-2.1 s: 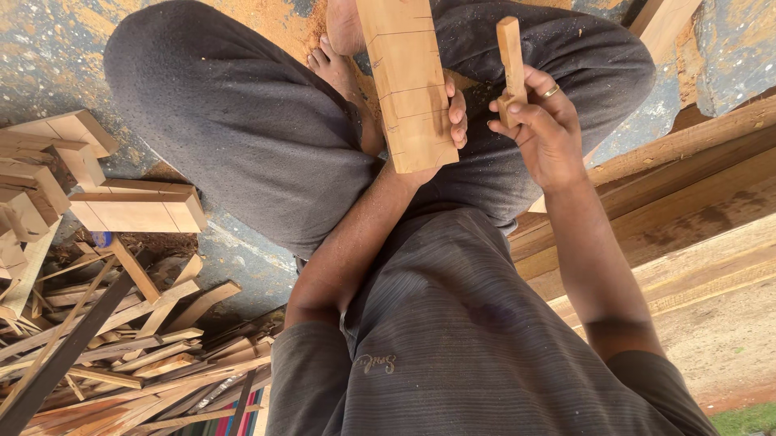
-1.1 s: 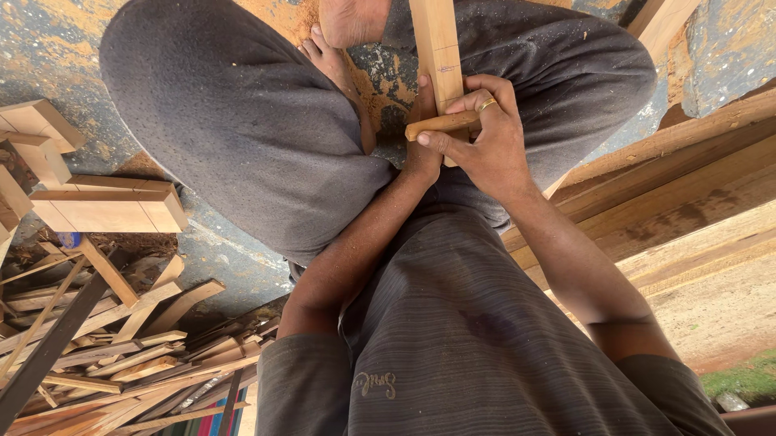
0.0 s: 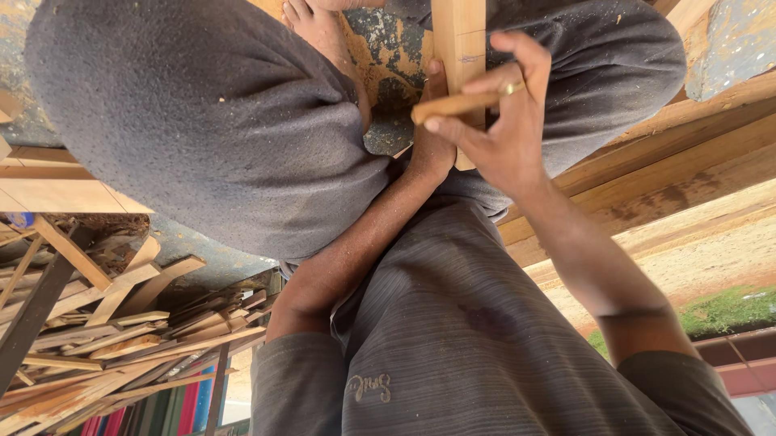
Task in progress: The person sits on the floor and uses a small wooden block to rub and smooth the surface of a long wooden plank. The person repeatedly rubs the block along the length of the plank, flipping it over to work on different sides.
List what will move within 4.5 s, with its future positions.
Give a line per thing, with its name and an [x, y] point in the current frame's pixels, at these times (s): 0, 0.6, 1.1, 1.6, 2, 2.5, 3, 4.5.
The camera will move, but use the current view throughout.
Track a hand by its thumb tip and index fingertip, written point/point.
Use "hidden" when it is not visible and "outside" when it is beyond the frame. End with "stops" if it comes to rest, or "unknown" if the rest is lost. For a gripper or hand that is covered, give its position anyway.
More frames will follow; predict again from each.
long wooden plank with pencil marks: [462, 61] [455, 71] [458, 73] outside outside outside hidden hidden
small wooden block tool: [455, 105] [537, 106] [485, 187] [479, 237] [510, 232] [591, 202] outside [567, 255]
long reddish wooden plank: [689, 15] [689, 15] [689, 15] [689, 15] [689, 15] [689, 15] [689, 15] [669, 105]
left hand: [457, 82]/[465, 72] [421, 64]/[457, 72] [419, 63]/[450, 64] [460, 26]/[448, 11] [635, 93]/[629, 43] [670, 182]/[676, 140] [666, 102]/[669, 79] [599, 56]/[596, 44]
right hand: [424, 103]/[472, 70] [543, 48]/[516, 69] [471, 145]/[453, 136] [478, 207]/[525, 166] [528, 208]/[576, 185] [618, 200]/[648, 206] outside [579, 231]/[576, 205]

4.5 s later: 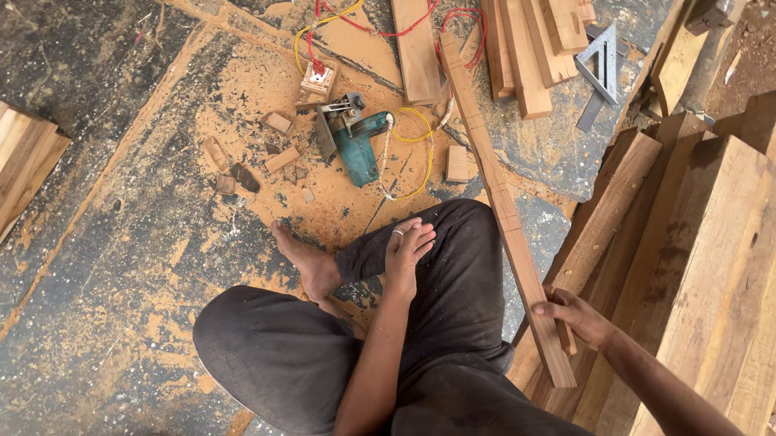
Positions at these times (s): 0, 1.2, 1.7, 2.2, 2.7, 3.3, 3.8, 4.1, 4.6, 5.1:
small wooden block tool: [566, 333] [368, 172] [259, 212] [286, 239] [112, 140] [386, 228] [484, 259] [437, 235] [376, 203] [386, 195]
long reddish wooden plank: [504, 208] [332, 199] [344, 187] [331, 171] [344, 186] [355, 176] [350, 195] [351, 166] [331, 196] [305, 188]
left hand: [412, 225]/[417, 220] [61, 120]/[140, 82] [98, 100]/[171, 79] [123, 106]/[157, 83] [136, 100]/[178, 80] [173, 103]/[180, 69] [142, 109]/[186, 87] [136, 91]/[195, 77] [373, 242]/[353, 252] [359, 247]/[382, 235]
right hand: [541, 308]/[542, 294] [385, 185]/[371, 164] [261, 235]/[252, 194] [285, 262]/[285, 219] [126, 182]/[120, 110] unknown

